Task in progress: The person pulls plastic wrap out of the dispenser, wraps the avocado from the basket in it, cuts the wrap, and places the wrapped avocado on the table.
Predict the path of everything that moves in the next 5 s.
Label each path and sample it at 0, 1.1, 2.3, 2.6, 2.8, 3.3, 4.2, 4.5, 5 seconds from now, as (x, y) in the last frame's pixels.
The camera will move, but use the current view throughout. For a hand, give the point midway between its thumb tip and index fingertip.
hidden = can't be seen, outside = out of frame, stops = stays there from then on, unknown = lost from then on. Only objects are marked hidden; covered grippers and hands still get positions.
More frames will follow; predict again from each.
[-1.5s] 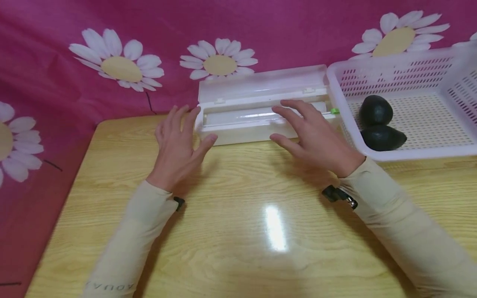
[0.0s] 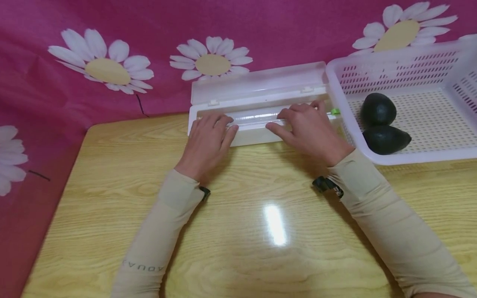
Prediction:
left hand: (238, 127) (235, 125) (232, 122) (228, 121) (227, 120) (227, 118) (224, 118) (222, 116) (219, 113)
right hand: (276, 124) (281, 120) (287, 116) (288, 112) (291, 112) (294, 107) (298, 106) (299, 103) (301, 99)

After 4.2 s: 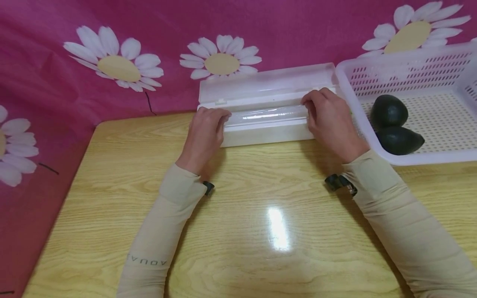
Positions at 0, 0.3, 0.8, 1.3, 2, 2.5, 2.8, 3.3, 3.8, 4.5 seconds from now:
clear plastic wrap: (266, 113) (265, 113) (266, 109) (266, 108) (266, 110) (270, 111) (272, 111) (276, 109) (271, 112) (268, 114)
left hand: (232, 117) (230, 115) (228, 111) (225, 107) (225, 107) (225, 108) (224, 112) (221, 111) (222, 108) (222, 113)
right hand: (306, 105) (308, 103) (310, 99) (315, 97) (306, 111) (322, 111) (329, 110) (342, 100) (313, 135) (313, 128)

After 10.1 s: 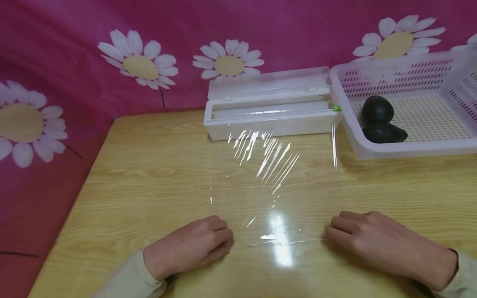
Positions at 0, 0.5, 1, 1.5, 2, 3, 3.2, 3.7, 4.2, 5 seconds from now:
dark green avocado: (384, 133) (384, 133) (384, 133) (384, 133) (383, 134) (382, 135) (383, 134) (382, 134) (383, 134) (392, 113)
left hand: (230, 243) (234, 242) (236, 212) (241, 187) (245, 185) (243, 196) (244, 199) stops

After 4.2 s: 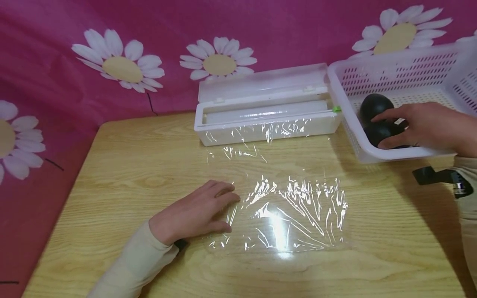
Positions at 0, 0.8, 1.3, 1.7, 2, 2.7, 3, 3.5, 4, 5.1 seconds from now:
dark green avocado: (385, 134) (395, 112) (391, 108) (373, 118) (354, 130) (301, 164) (288, 179) (274, 197) (270, 203) (271, 198)
right hand: (374, 135) (388, 115) (383, 108) (361, 121) (339, 132) (292, 168) (280, 183) (267, 202) (262, 206) (281, 189)

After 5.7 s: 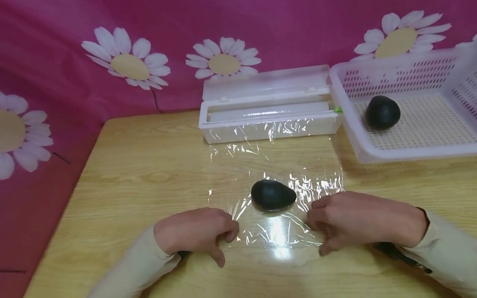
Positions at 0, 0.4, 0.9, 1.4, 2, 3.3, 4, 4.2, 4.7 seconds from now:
clear plastic wrap: (275, 182) (275, 182) (275, 182) (274, 180) (276, 177) (272, 168) stops
left hand: (226, 249) (219, 242) (217, 239) (216, 234) (222, 232) (240, 176) (267, 171) (269, 172) (272, 173)
right hand: (320, 239) (332, 239) (333, 239) (327, 238) (338, 236) (306, 173) (280, 178) (278, 181) (276, 187)

